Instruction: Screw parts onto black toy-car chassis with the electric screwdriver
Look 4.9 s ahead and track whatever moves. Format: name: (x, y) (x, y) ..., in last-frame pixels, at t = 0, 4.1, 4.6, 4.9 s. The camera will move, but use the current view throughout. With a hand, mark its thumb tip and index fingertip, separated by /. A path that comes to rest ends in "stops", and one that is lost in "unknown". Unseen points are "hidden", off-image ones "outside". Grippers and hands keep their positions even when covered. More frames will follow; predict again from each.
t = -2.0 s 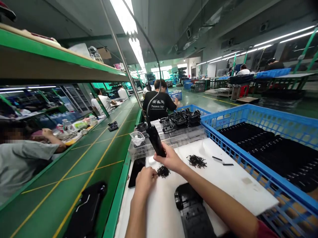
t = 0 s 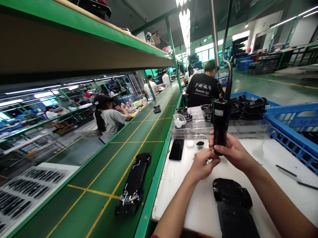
black electric screwdriver: (221, 126) (189, 111) stops
black toy-car chassis: (236, 210) hidden hidden (246, 218)
right hand: (216, 146)/(212, 134) (262, 166)/(255, 163) (240, 178)/(239, 176) (227, 193)/(225, 189)

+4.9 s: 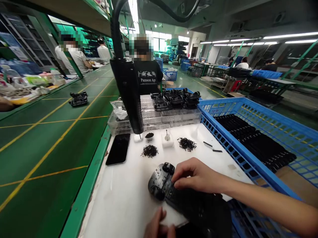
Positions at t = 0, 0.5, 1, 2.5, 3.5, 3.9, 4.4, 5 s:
black toy-car chassis: (189, 200) (190, 194) (185, 187) (179, 184) (179, 182) (178, 182) (178, 182) (176, 185)
right hand: (175, 191)/(173, 185) (176, 206)/(173, 204) (172, 183)/(169, 186) (173, 183)/(169, 186) (174, 181)/(169, 184) (173, 181)/(169, 183) (173, 181)/(169, 183) (173, 183)/(171, 187)

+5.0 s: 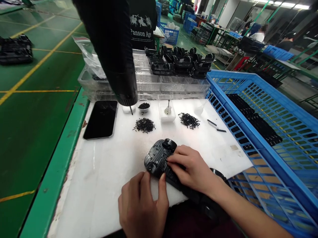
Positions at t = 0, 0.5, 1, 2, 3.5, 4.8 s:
black electric screwdriver: (110, 40) (110, 40) (110, 40) (239, 119) (184, 107) (164, 91)
black toy-car chassis: (188, 178) (185, 179) (189, 188) (190, 186) (187, 172) (187, 172)
left hand: (160, 176)/(152, 174) (160, 177)/(152, 175) (160, 179)/(150, 176) (162, 175)/(155, 161) (132, 131)/(130, 134) (155, 132)/(159, 134)
right hand: (172, 163)/(168, 167) (173, 173)/(166, 166) (178, 169)/(171, 157) (182, 159)/(196, 133) (169, 130)/(174, 98) (171, 88)/(171, 60)

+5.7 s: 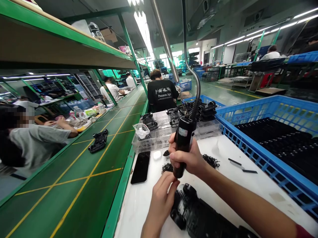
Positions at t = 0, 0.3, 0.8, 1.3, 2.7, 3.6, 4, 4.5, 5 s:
black electric screwdriver: (183, 145) (184, 144) (182, 146) (169, 147) (137, 128) stops
black toy-car chassis: (209, 219) (209, 219) (209, 219) (209, 219) (210, 214) (211, 224) (212, 227) (213, 230) (212, 225)
small thin black strip: (235, 161) (235, 161) (235, 161) (235, 161) (232, 157) (197, 190) stops
left hand: (176, 182)/(180, 181) (176, 182)/(180, 178) (178, 183)/(183, 180) (165, 176)/(168, 174) (192, 208)/(196, 203) (198, 217)/(187, 181) (200, 219)/(188, 179) (202, 221)/(196, 176) (204, 222)/(197, 172)
right hand: (168, 157)/(170, 143) (170, 156)/(172, 141) (170, 158)/(171, 145) (167, 171)/(165, 151) (233, 158)/(229, 156) (206, 191)/(201, 192) (206, 190)/(201, 193) (207, 191)/(201, 195) (218, 148)/(222, 142)

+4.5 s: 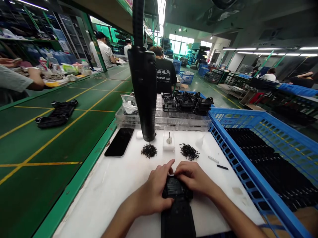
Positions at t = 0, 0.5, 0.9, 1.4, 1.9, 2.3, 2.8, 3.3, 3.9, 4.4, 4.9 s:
black toy-car chassis: (177, 210) (176, 204) (172, 205) (168, 201) (168, 195) (169, 197) (168, 199) (166, 199) (165, 207) (164, 213) (164, 215)
small white glue bottle: (199, 141) (199, 141) (211, 155) (201, 172) (200, 171) (199, 171) (207, 172) (214, 171) (205, 146) (199, 145) hidden
left hand: (169, 201)/(174, 162) (170, 202)/(176, 159) (171, 201)/(177, 161) (173, 200)/(177, 167) (173, 198)/(178, 170) (172, 199)/(178, 170) (171, 200)/(178, 172) (172, 202)/(174, 180) (172, 204)/(175, 181) (172, 206)/(176, 183) (175, 206)/(175, 182)
right hand: (181, 177)/(174, 179) (202, 141)/(207, 137) (206, 158)/(209, 158) (199, 169)/(207, 180) (196, 170)/(204, 179) (196, 170)/(204, 179) (206, 170)/(212, 180) (213, 169)/(217, 178) (203, 145)/(210, 144) (200, 154)/(207, 145) (182, 178)/(178, 182)

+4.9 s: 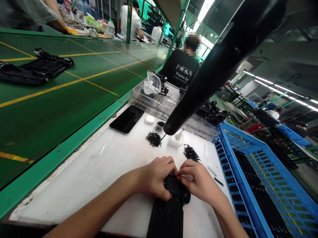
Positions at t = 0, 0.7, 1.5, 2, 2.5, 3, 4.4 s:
thin applicator stick: (181, 132) (181, 132) (181, 132) (208, 149) (191, 178) (191, 178) (186, 172)
left hand: (169, 203)/(175, 179) (171, 203)/(181, 170) (171, 206)/(181, 166) (169, 206)/(174, 178) stops
right hand: (182, 177)/(177, 180) (182, 177)/(182, 182) (186, 138)/(188, 133) (211, 151)/(207, 148) (201, 177)/(195, 178) (201, 179)/(196, 177) (191, 172)/(186, 175)

